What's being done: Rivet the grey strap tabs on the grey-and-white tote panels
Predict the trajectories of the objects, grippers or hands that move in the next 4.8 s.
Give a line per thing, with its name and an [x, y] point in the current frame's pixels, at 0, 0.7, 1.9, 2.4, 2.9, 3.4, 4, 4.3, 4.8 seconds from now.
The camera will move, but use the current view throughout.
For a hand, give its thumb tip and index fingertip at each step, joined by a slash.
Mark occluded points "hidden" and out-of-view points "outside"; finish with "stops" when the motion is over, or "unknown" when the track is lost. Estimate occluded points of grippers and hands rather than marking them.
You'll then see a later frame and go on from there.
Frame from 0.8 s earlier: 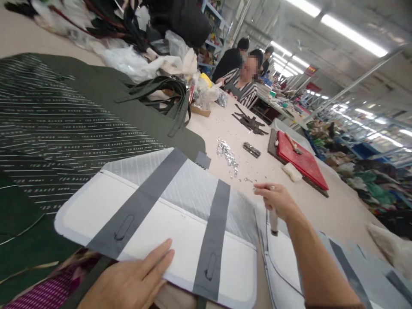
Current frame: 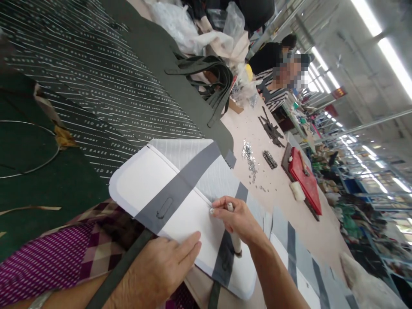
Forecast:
grey-and-white tote panel with straps: [190, 206] [191, 204] [188, 203] [193, 204] [193, 204] [193, 198] [193, 196] stops
white-handled setting tool: [234, 232] [236, 229] [231, 237] [231, 239] [232, 240] [232, 239] [232, 241] [232, 237] [235, 231]

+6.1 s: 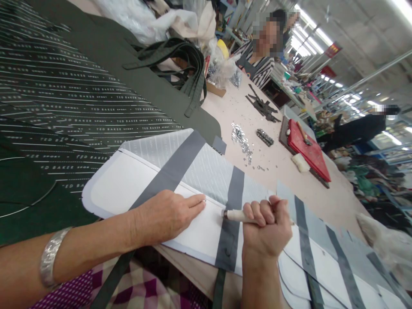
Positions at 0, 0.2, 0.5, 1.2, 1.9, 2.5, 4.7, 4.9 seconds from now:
grey-and-white tote panel with straps: [183, 189] [182, 190] [180, 189] [182, 189] [181, 189] [175, 190] outside outside
white-handled setting tool: [246, 216] [234, 206] [226, 202] [227, 202] [216, 202] [185, 175] hidden outside
left hand: [189, 214]/[203, 207] [191, 214]/[204, 206] [191, 212]/[205, 205] [191, 214]/[202, 207] [190, 215]/[199, 210] [185, 214]/[186, 217] [184, 264]/[198, 235] outside/[194, 237]
right hand: [276, 195]/[267, 200] [265, 188]/[258, 195] [254, 185]/[248, 193] [256, 184]/[245, 187] [204, 187]/[191, 190] [167, 166]/[166, 178] unknown

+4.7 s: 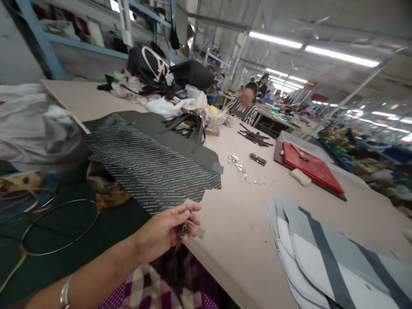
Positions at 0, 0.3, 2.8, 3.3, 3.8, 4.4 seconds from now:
grey-and-white tote panel with green patterned face: [154, 159] [154, 159] [160, 156] [177, 184] [222, 253] [212, 235]
white-handled setting tool: hidden [251, 250] hidden hidden outside [240, 253]
left hand: [194, 210]/[201, 208] [192, 226]/[199, 206] [174, 116]/[169, 118] unknown

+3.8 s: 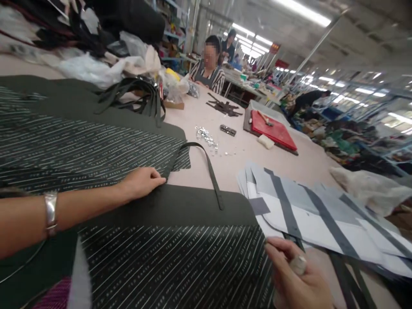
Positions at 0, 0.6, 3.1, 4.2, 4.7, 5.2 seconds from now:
grey-and-white tote panel with green patterned face: [174, 253] [169, 228] hidden [153, 180] [150, 186] [148, 192]
white-handled setting tool: [298, 266] [210, 228] hidden [296, 251] [258, 228] [226, 208]
left hand: [167, 177]/[160, 180] [180, 196]/[181, 186] unknown
right hand: [255, 242]/[253, 242] [195, 226]/[192, 229] unknown

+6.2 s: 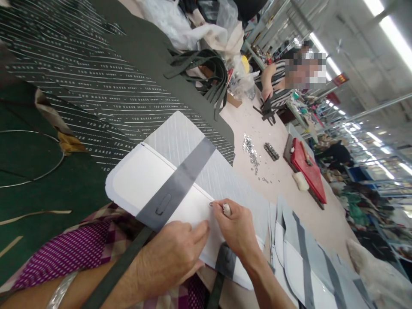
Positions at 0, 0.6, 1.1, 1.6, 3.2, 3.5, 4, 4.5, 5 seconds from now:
grey-and-white tote panel with green patterned face: [187, 189] [187, 186] [187, 189] [186, 190] [204, 200] [198, 189] [194, 183] stops
white-handled setting tool: [227, 213] [224, 208] [222, 206] [233, 217] [260, 232] [244, 212] [233, 208] [235, 206] [236, 207]
right hand: [217, 204]/[212, 210] [216, 205]/[222, 216] [215, 204]/[221, 214] [217, 204]/[220, 213] [303, 214]/[287, 219] [279, 201]/[271, 208] [264, 197]/[258, 202] [271, 195]/[259, 200] [275, 197]/[262, 204]

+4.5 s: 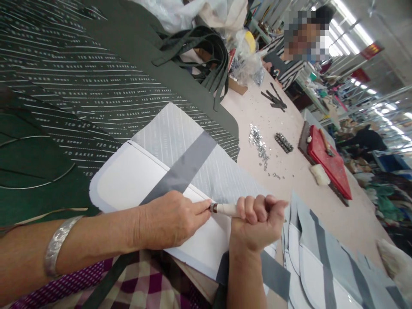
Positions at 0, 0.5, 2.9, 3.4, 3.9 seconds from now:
grey-and-white tote panel with green patterned face: [187, 185] [186, 186] outside hidden hidden

